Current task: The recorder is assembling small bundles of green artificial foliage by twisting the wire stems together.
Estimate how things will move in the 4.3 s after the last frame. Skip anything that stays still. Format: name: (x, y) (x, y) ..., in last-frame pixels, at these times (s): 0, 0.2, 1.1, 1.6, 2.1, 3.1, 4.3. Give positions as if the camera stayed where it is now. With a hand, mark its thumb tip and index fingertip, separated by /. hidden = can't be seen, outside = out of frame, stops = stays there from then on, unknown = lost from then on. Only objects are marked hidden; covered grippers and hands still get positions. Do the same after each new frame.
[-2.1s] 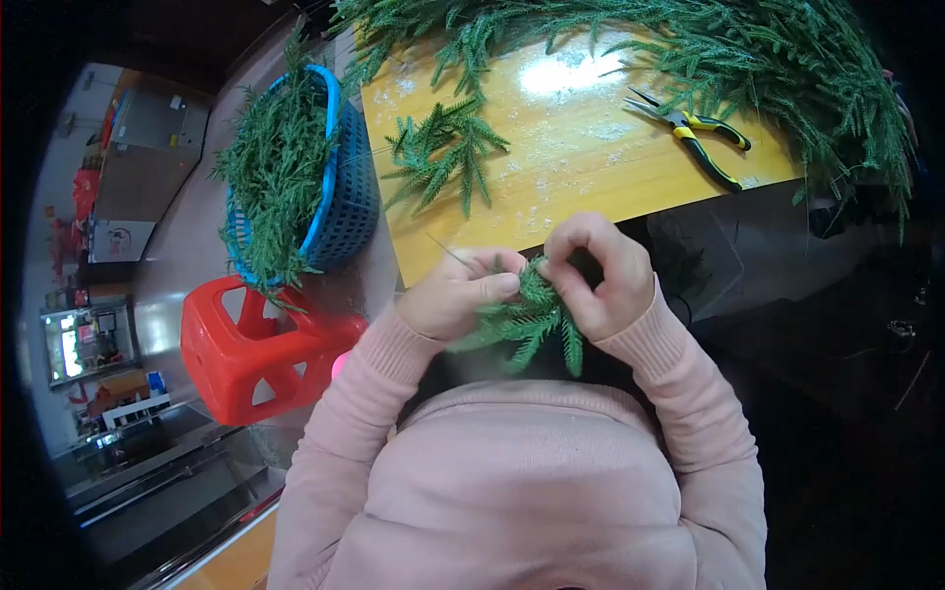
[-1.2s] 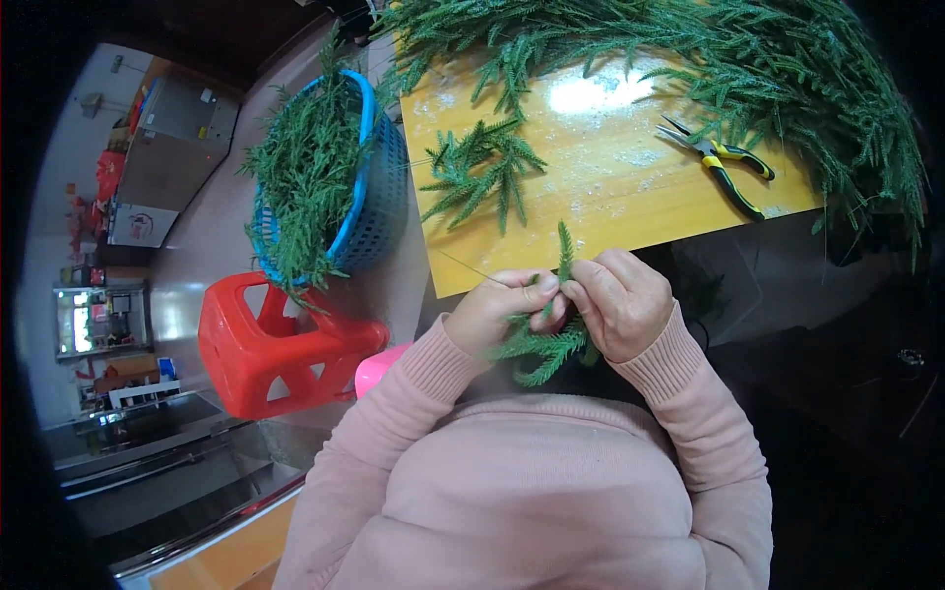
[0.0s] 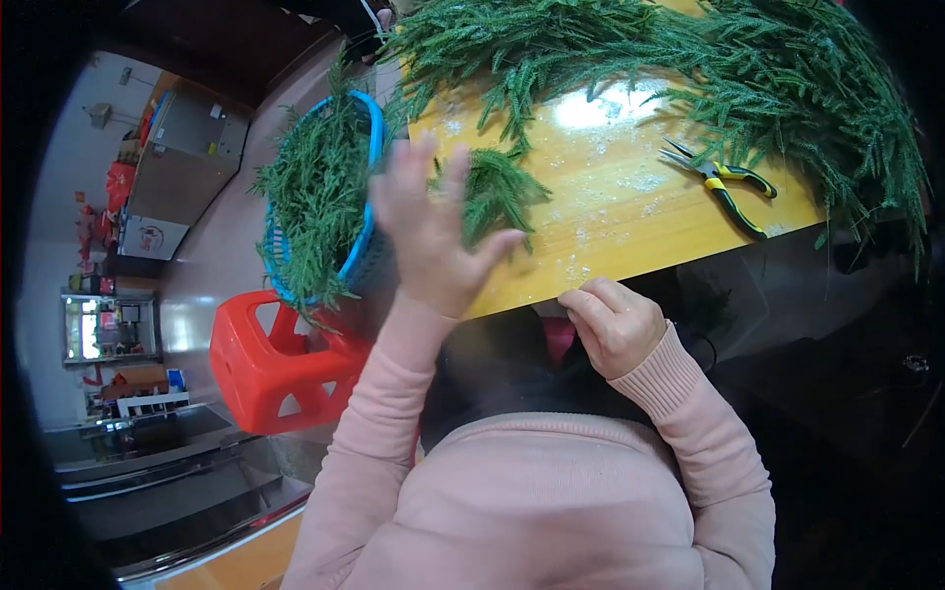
left hand: (504, 213)/(436, 143) (505, 206)/(496, 147) (515, 95)/(498, 100) (532, 72)/(512, 82) (582, 115)/(571, 127) (518, 133)/(501, 95) (368, 53)/(362, 23)
right hand: (582, 312)/(574, 300) (577, 316)/(570, 306) (572, 324)/(572, 322) (575, 323)/(574, 317) (583, 318)/(579, 313) (578, 326)/(574, 319) (655, 236)/(656, 210)

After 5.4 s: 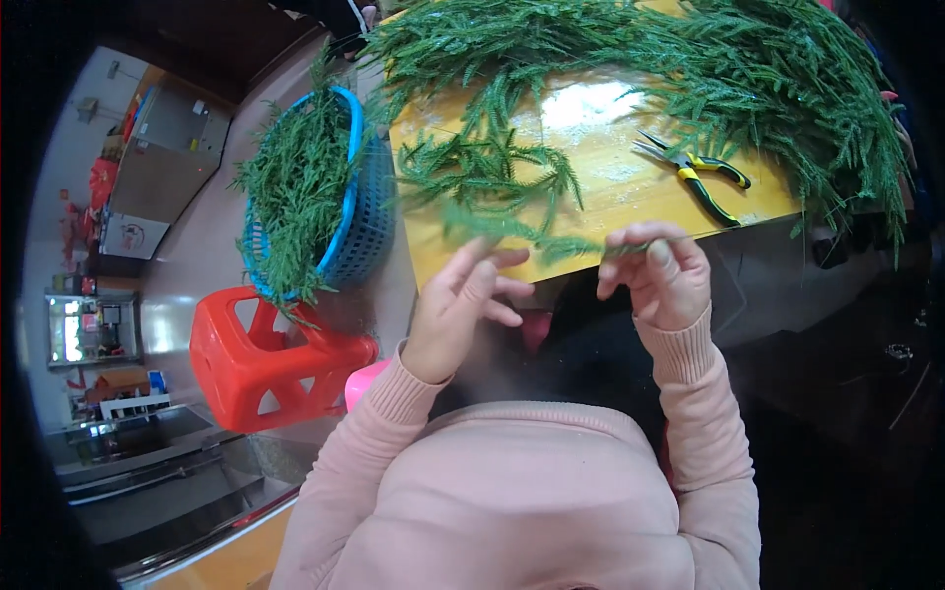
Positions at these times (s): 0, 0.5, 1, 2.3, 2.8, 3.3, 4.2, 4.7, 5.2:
green artificial foliage sprig: (539, 240) (505, 295) (515, 306) (533, 320) (532, 334) (530, 341) (526, 339) (542, 333) (524, 318)
left hand: (495, 266)/(507, 251) (478, 264)/(469, 237) (495, 270)/(491, 268) (524, 290)/(524, 315) (531, 300)/(527, 322) (520, 292)/(517, 327) (521, 277)/(515, 310) (537, 307)/(542, 319) (515, 279)/(507, 275)
right hand: (661, 239)/(636, 236) (567, 302)/(568, 316) (572, 262)/(555, 264) (553, 321)/(545, 304) (546, 318)/(546, 307) (542, 341)/(556, 317) (552, 320)/(545, 299) (538, 299)/(543, 314) (550, 320)/(553, 313)

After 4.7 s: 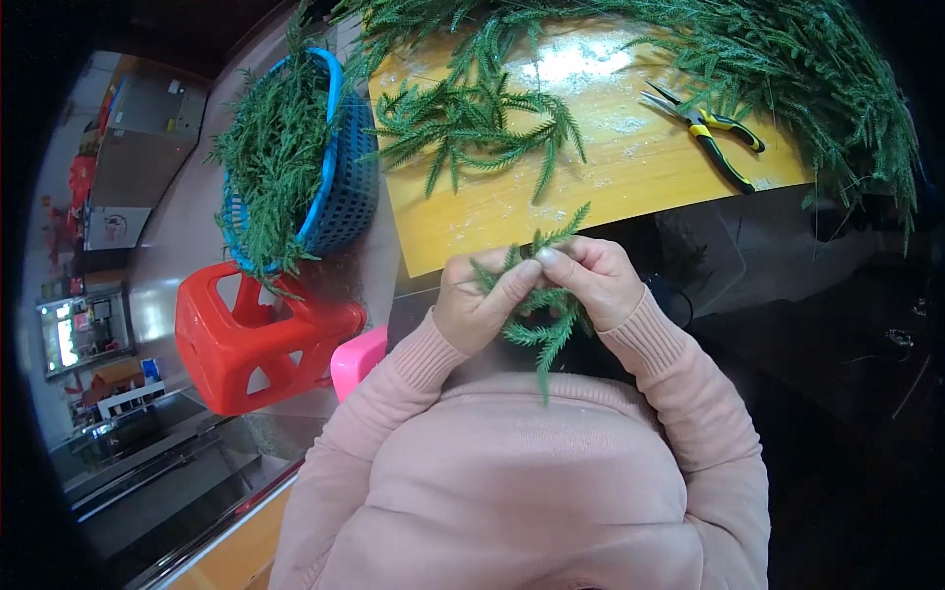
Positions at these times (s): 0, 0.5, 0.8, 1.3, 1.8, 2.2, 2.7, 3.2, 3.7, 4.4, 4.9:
green artificial foliage sprig: (540, 298) (521, 282) (523, 284) (515, 315) (506, 305) (512, 304) (504, 312) (524, 271) (498, 191) stops
left hand: (535, 270)/(540, 284) (510, 239)/(501, 235) (512, 260)/(514, 248) (513, 299)/(510, 286) (498, 267)/(523, 265) (515, 271)/(527, 263) (499, 277)/(516, 291) (504, 252)/(508, 235) (369, 175)/(327, 148) (537, 44)/(511, 12) (542, 20)/(540, 8)
right hand: (536, 261)/(542, 278) (550, 284)/(554, 277) (553, 287)/(555, 287) (543, 293)/(548, 289) (539, 275)/(531, 241) (543, 276)/(539, 240) (537, 282)/(526, 256) (567, 239)/(560, 207) (586, 228)/(585, 189) (574, 232)/(569, 209) (567, 241)/(562, 221)

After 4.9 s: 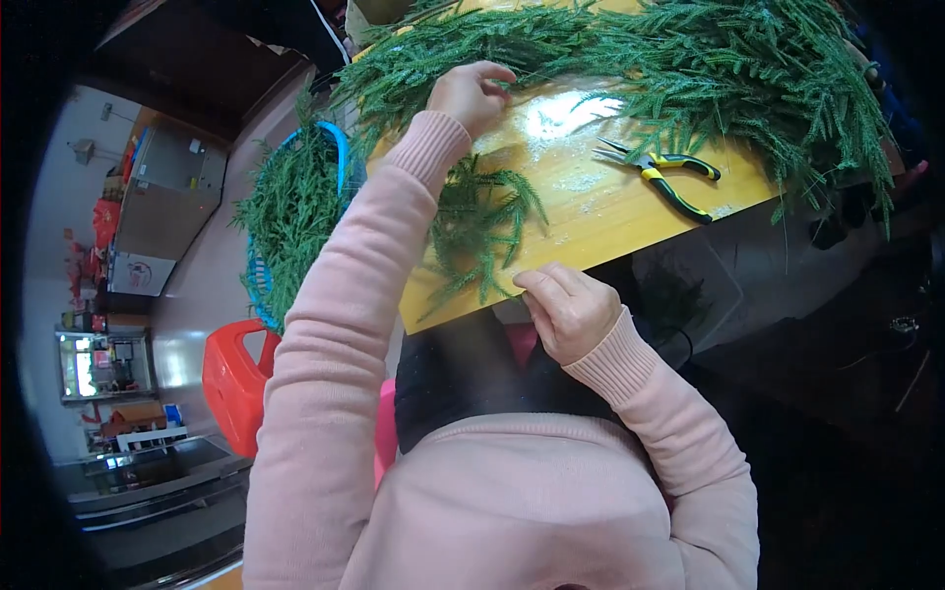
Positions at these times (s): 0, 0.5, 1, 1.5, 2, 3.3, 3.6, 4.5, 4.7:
green artificial foliage sprig: (517, 77) (503, 23) (591, 50) (513, 216) (584, 216) (516, 299) (538, 299) (535, 310) (530, 317)
left hand: (507, 93)/(505, 82) outside outside (386, 209)/(411, 202) (495, 329)/(501, 311) (500, 227)/(488, 223) (517, 251)/(511, 259) (525, 281)/(523, 297) (519, 280)/(520, 297)
right hand: (537, 295)/(527, 279) (525, 301)/(517, 292) (539, 288)/(529, 276) (562, 284)/(553, 266) (545, 301)/(524, 281) (567, 268)/(549, 256) (571, 262)/(566, 241) (559, 295)/(544, 281) (553, 302)/(540, 286)

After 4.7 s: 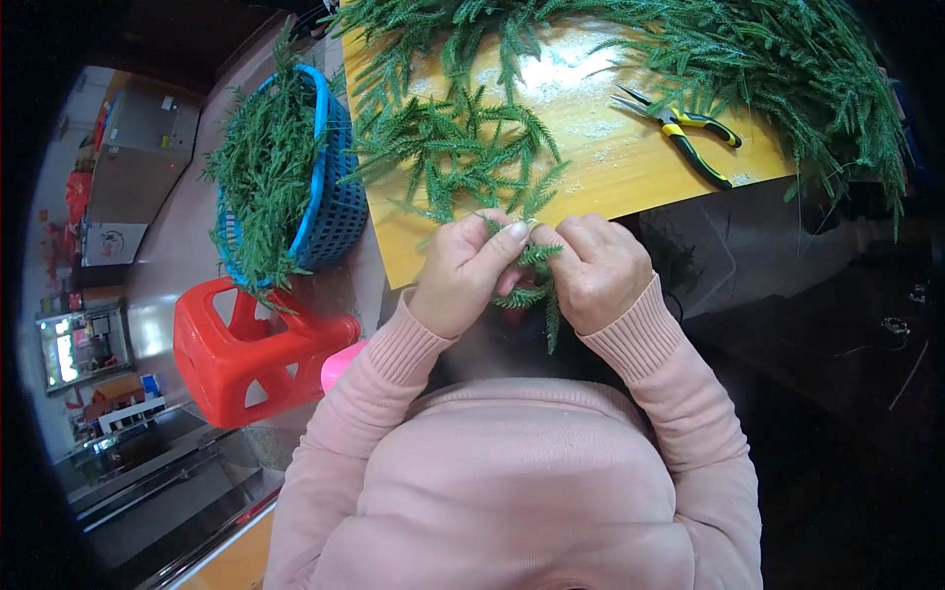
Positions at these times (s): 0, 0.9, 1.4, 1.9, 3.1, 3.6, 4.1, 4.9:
green artificial foliage sprig: (533, 271) (515, 310) (526, 300) (544, 294) (530, 293) (526, 289) (512, 293) (518, 286)
left hand: (523, 228)/(523, 248) (508, 249)/(508, 280) (515, 225)/(510, 270) (539, 265)/(518, 278) (529, 246)/(527, 274) (475, 244)/(545, 251) (476, 246)/(495, 277) (503, 258)/(495, 236)
right hand: (560, 256)/(547, 237) (528, 292)/(543, 265) (543, 270)/(549, 253) (539, 247)/(535, 262) (559, 250)/(547, 223) (573, 240)/(560, 216) (547, 255)/(540, 244) (529, 288)/(547, 269)

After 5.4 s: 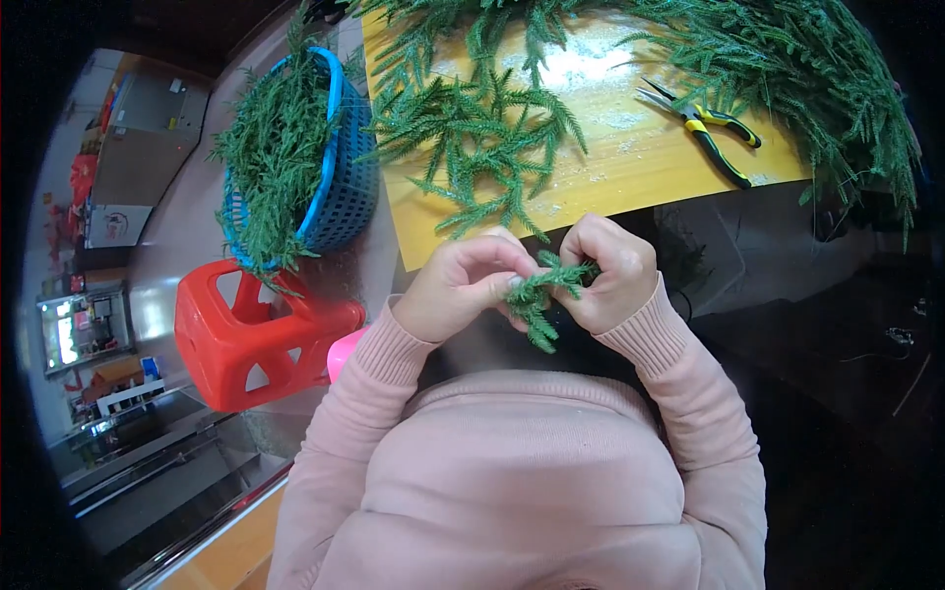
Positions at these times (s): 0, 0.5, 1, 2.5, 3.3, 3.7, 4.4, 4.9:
green artificial foliage sprig: (540, 291) (546, 320) (545, 313) (528, 235) (546, 285) (545, 284) (495, 133) (495, 133)
left hand: (525, 277)/(535, 270) (534, 311)/(539, 302) (533, 286)/(535, 283) (478, 256)/(506, 252) (517, 279)/(533, 280) (514, 272)/(530, 287) (420, 150)/(402, 109) outside
right hand: (542, 274)/(577, 266) (544, 313)/(580, 287) (545, 320)/(564, 307) (570, 271)/(577, 242) (558, 262)/(569, 247) (565, 266)/(579, 241) (581, 240)/(578, 209) (575, 243)/(571, 223)

